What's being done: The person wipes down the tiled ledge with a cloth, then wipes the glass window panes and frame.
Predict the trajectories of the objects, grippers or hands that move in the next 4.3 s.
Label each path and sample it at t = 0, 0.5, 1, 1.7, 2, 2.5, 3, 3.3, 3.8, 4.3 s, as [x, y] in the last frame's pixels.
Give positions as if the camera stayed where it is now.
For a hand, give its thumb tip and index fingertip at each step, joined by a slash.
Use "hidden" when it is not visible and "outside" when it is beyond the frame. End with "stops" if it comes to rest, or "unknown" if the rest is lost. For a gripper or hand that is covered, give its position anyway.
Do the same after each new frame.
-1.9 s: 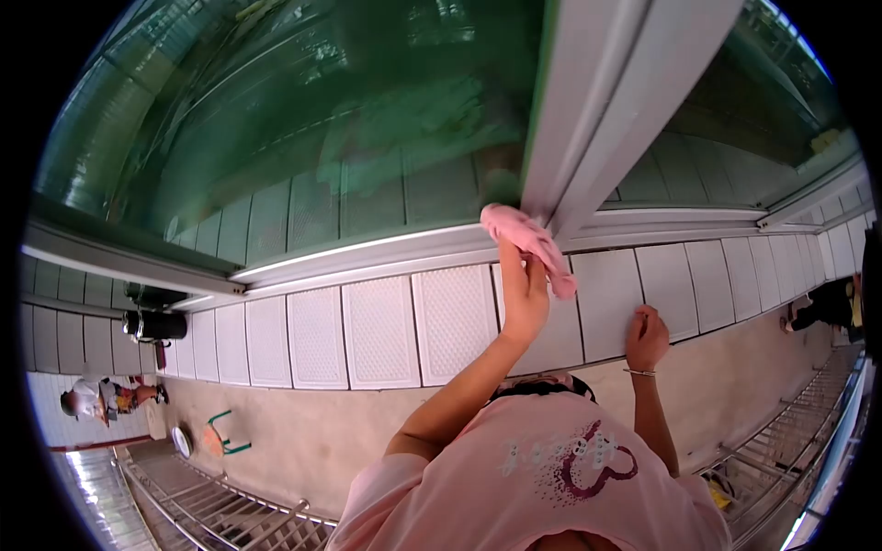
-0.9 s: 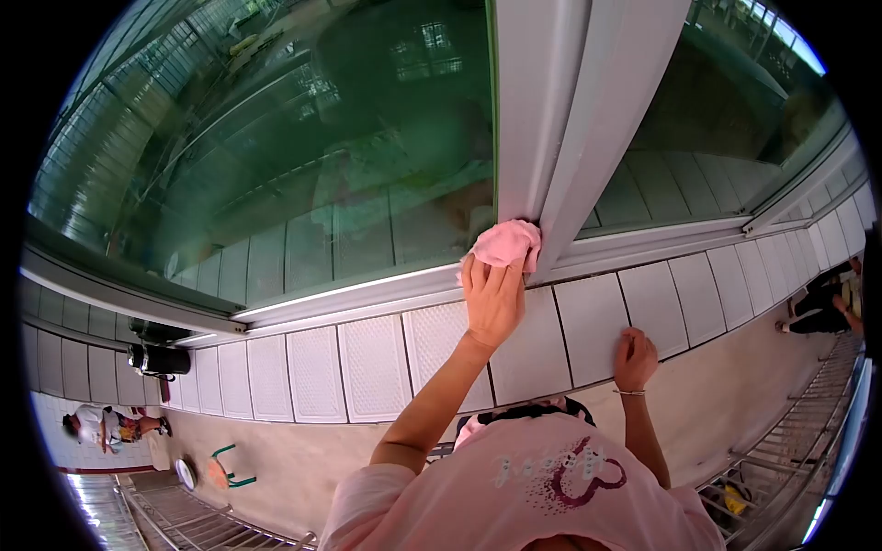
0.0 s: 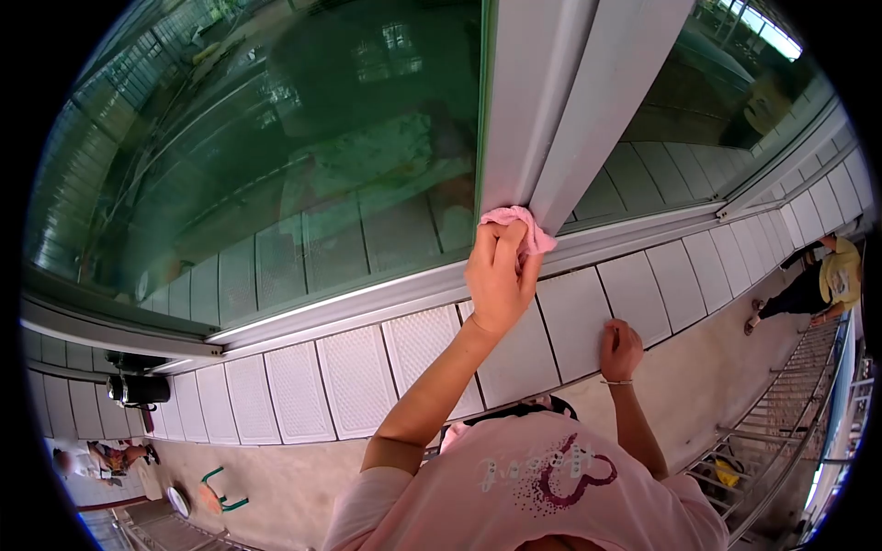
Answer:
pink cloth: [518, 229] [540, 87] hidden outside [458, 228] [462, 316] [537, 281] [541, 248] [658, 237] [675, 243]
right hand: [611, 324]/[611, 321] [602, 323]/[601, 319] [593, 320]/[593, 318] [584, 330]/[585, 328] [580, 334]/[580, 332] [573, 332]/[573, 327] [537, 295]/[547, 267] [520, 262]/[521, 253] [649, 234]/[652, 223] [662, 226]/[666, 215]

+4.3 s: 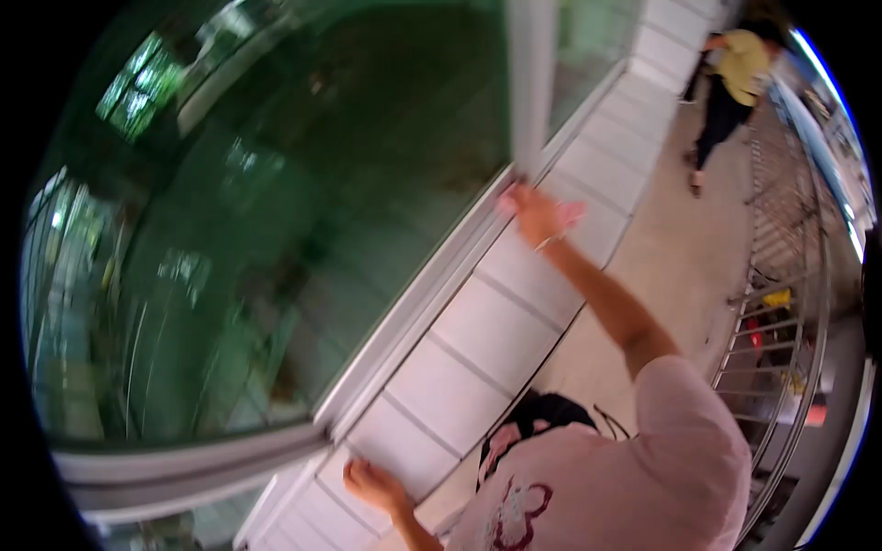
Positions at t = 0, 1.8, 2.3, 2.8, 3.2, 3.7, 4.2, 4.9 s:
pink cloth: [540, 209] [670, 383] [677, 364] [684, 342] [689, 322] [662, 283] [622, 192] [605, 198]
left hand: [367, 465]/[362, 460] [586, 218]/[593, 202] unknown
right hand: [516, 204]/[512, 190] [685, 376]/[674, 377] unknown

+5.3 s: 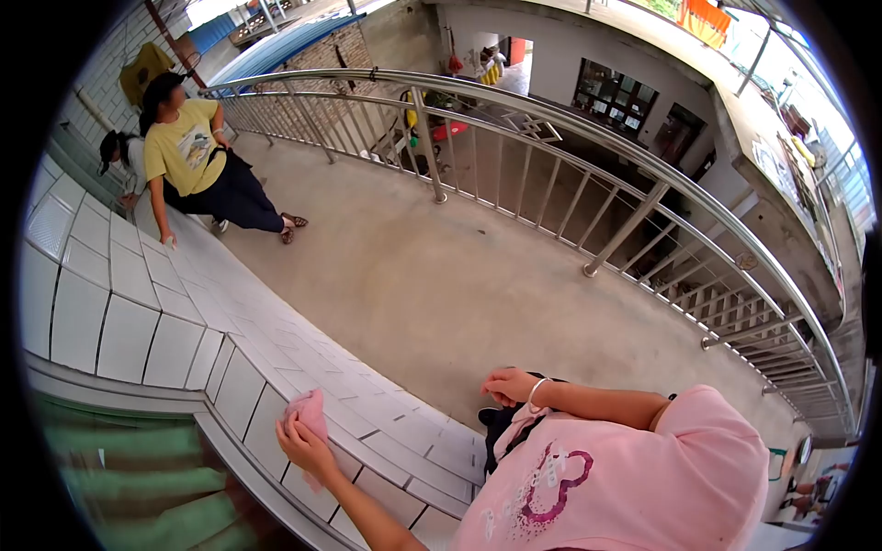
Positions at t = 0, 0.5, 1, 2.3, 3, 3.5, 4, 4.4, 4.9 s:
pink cloth: [306, 424] [314, 478] [378, 510] [346, 474] [388, 452] [346, 482] [545, 549] [387, 517] [355, 518]
left hand: [295, 420]/[292, 413] [310, 476]/[294, 479] [376, 505]/[352, 508] [341, 443]/[325, 445] [452, 516]/[432, 522] outside outside outside outside
right hand: [484, 382]/[481, 391] [478, 343]/[477, 353] [456, 355]/[458, 364] [399, 381]/[408, 388] [392, 457]/[366, 463] [377, 480]/[345, 488] [576, 531]/outside [385, 507]/[385, 521] [361, 520]/[357, 533]

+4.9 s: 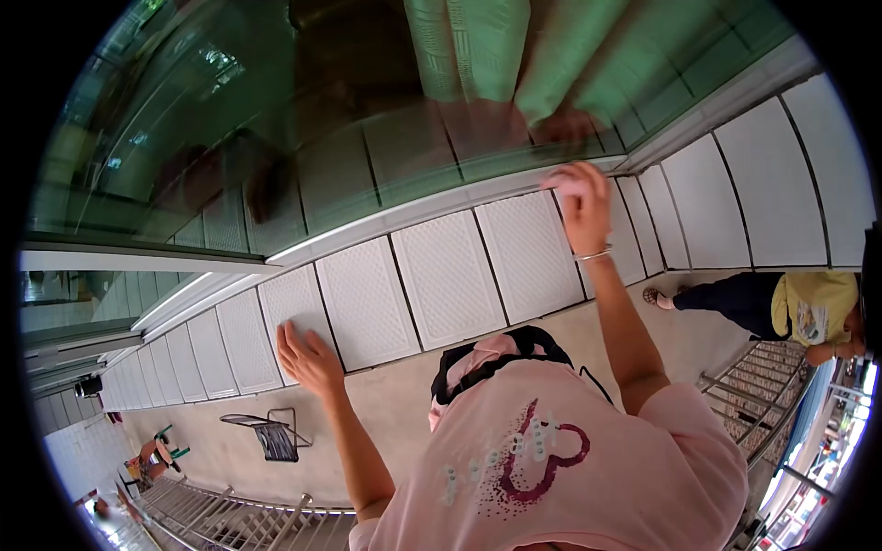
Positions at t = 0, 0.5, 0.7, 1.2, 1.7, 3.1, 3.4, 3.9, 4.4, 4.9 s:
pink cloth: [568, 183] [503, 205] [589, 193] [485, 212] [388, 222] [624, 188] [648, 189] [550, 248] [521, 251] [396, 270]
left hand: [307, 327]/[288, 318] [299, 337]/[279, 326] [296, 343]/[276, 334] [325, 336]/[304, 324] [356, 311]/[335, 295] [352, 297]/[332, 279] [353, 301]/[332, 284] unknown
right hand: [560, 185]/[556, 172] [496, 207]/[491, 196] [583, 191]/[574, 182] [456, 214]/[449, 211] [356, 234]/[353, 232] [616, 202]/[617, 179] [644, 183]/[646, 166] [541, 267]/[533, 245] [527, 248]/[522, 219] [401, 270]/[385, 239]

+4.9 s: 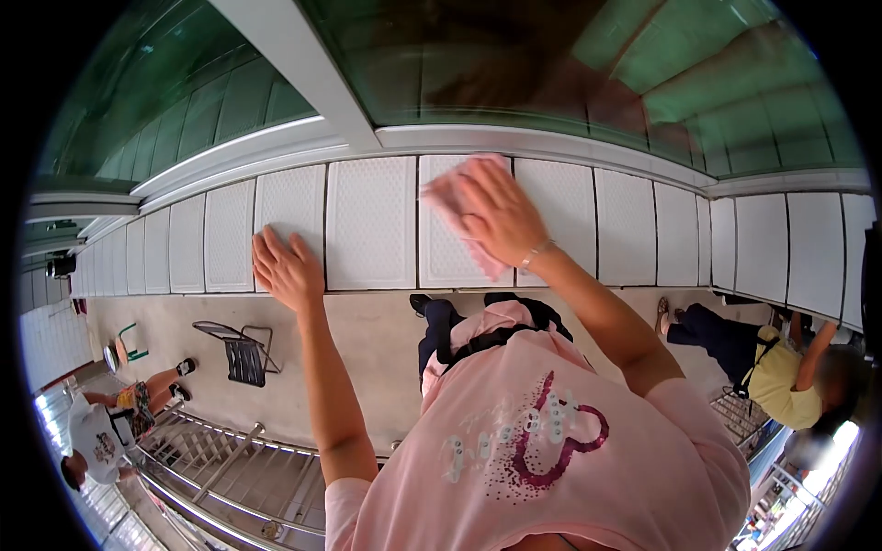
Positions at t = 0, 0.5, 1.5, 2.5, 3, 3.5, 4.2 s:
pink cloth: [466, 209] [508, 244] [407, 223] [351, 289] [543, 27] hidden hidden
left hand: [294, 231]/[265, 223] [284, 238]/[257, 230] [303, 253]/[262, 249] [264, 281]/[230, 284] [273, 227]/[241, 228] [321, 199]/[294, 185] [330, 186]/[305, 171]
right hand: [470, 211]/[465, 174] [522, 252]/[514, 214] [411, 218]/[385, 187] [355, 288]/[335, 275] [635, 38]/outside unknown

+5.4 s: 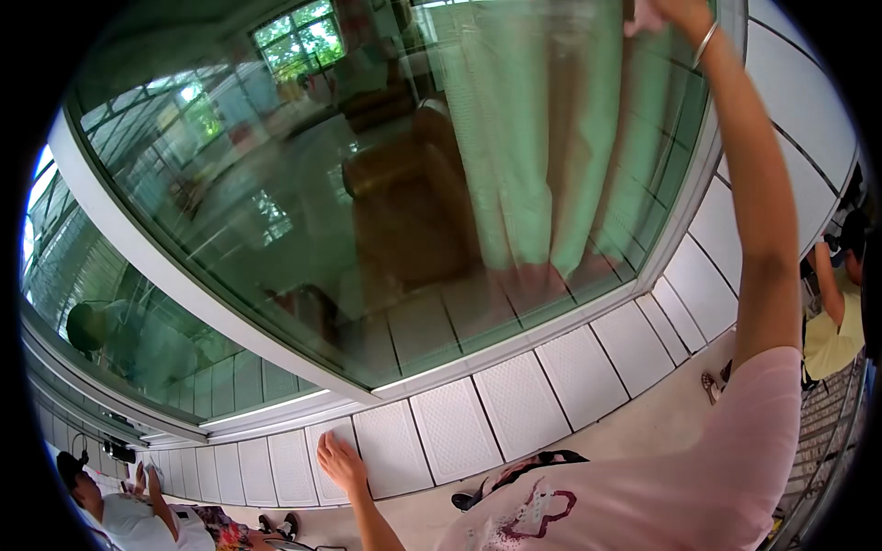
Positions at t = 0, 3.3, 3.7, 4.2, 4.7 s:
pink cloth: [645, 17] hidden hidden [296, 311] [252, 358]

